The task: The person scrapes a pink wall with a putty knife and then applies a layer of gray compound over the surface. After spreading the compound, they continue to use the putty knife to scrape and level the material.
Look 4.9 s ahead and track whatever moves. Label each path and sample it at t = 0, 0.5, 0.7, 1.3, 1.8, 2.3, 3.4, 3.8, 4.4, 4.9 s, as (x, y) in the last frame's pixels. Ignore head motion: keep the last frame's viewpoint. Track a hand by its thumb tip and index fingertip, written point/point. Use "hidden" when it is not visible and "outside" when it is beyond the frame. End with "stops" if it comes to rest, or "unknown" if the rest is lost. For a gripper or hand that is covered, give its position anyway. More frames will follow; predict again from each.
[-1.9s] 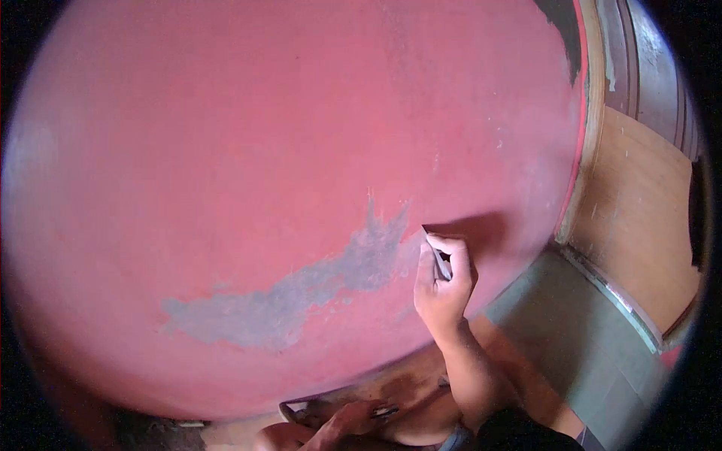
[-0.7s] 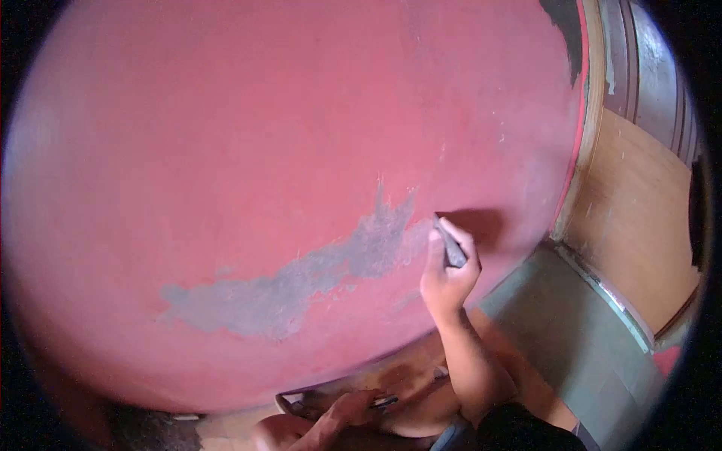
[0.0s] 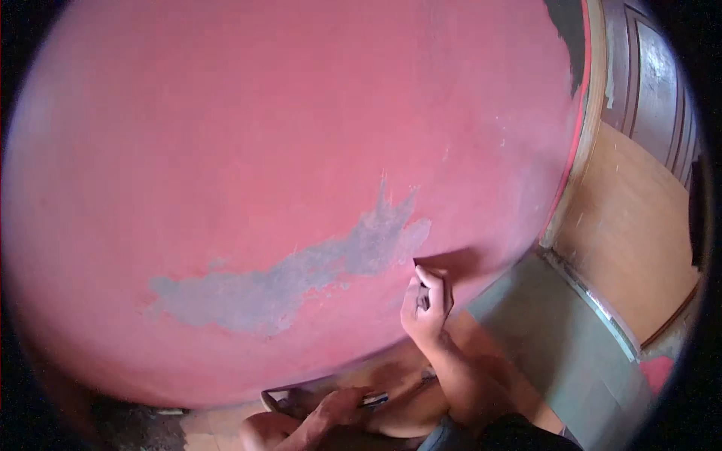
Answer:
wide metal putty knife with cream handle: (423, 293) (436, 281) (422, 288) (423, 291) (445, 277) (462, 240) (420, 262) (430, 251) (421, 254) (426, 246)
right hand: (415, 281)/(418, 269) (421, 271)/(429, 269) (415, 275)/(419, 269) (412, 278)/(415, 265) (427, 263)/(433, 251) (440, 222)/(445, 214) (411, 247)/(417, 238) (416, 243)/(424, 229) (408, 248)/(416, 230) (411, 241)/(421, 227)

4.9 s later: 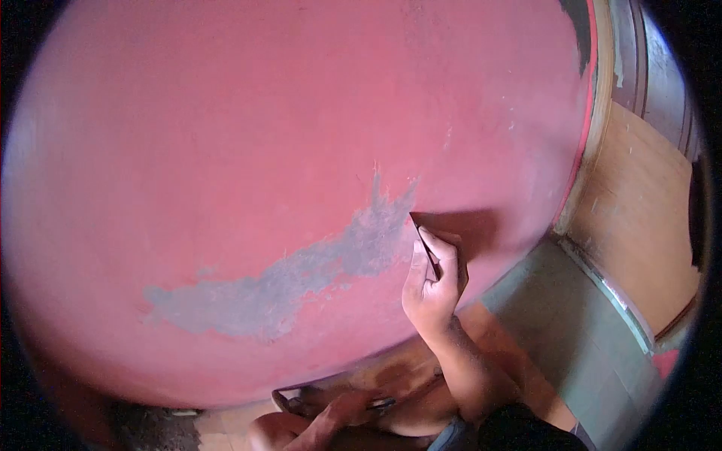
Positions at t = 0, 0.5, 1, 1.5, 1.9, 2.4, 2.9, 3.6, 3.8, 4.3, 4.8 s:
wide metal putty knife with cream handle: (428, 253) (421, 262) (413, 270) (415, 267) (416, 267) (419, 263) (422, 260) stops
right hand: (411, 247)/(420, 232) (410, 254)/(416, 241) (403, 261)/(409, 249) (405, 259)/(410, 247) (406, 258)/(411, 246) (411, 255)/(415, 243) stops

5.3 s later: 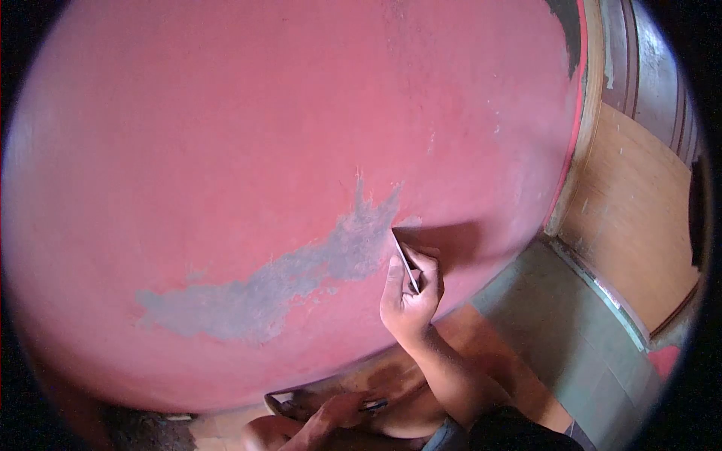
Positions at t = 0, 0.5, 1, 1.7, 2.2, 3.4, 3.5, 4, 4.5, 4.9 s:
wide metal putty knife with cream handle: (407, 265) (412, 259) (401, 270) (413, 265) (430, 246) (435, 242) (443, 240) (442, 239) (421, 258) (390, 275)
right hand: (396, 260)/(401, 247) (401, 253)/(405, 241) (395, 260)/(397, 252) (395, 258)/(399, 249) (415, 238)/(427, 233) (417, 235)/(437, 234) (429, 229)/(443, 232) (427, 233)/(445, 231) (403, 251)/(415, 239) (384, 268)/(379, 252)

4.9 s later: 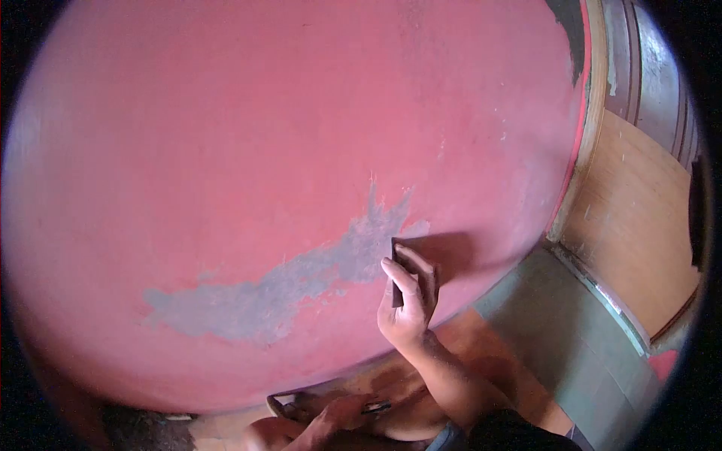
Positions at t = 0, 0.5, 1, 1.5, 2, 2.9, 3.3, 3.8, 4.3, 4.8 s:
wide metal putty knife with cream handle: (397, 280) (422, 264) (425, 264) (413, 272) (420, 266) (425, 267) (421, 265) (420, 275) (438, 261) (435, 262)
right hand: (391, 272)/(387, 256) (412, 254)/(411, 237) (418, 257)/(417, 239) (408, 260)/(410, 251) (411, 257)/(415, 243) (413, 256)/(418, 247) (414, 255)/(417, 245) (413, 263)/(407, 251) (430, 248)/(427, 237) (425, 252)/(422, 240)

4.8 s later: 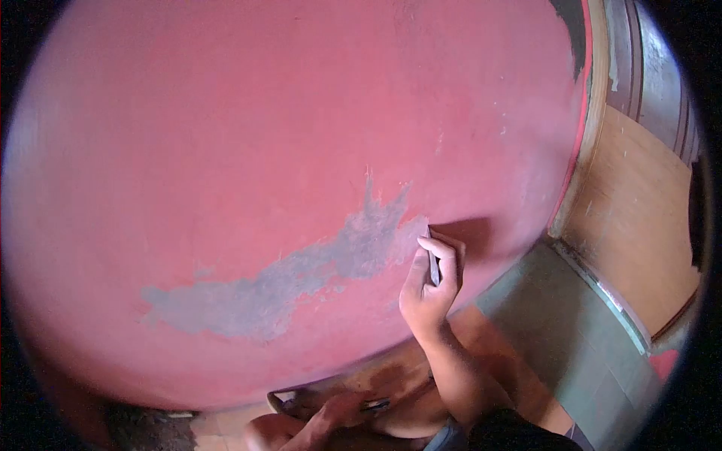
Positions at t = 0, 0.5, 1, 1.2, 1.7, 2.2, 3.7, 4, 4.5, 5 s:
right hand: (422, 251)/(419, 239) (425, 251)/(424, 238) (416, 257)/(413, 246) (437, 242)/(434, 231) (420, 254)/(417, 244) (416, 254)/(417, 244) (425, 250)/(421, 239) (432, 245)/(428, 235) (427, 249)/(424, 239) (422, 258)/(415, 249)

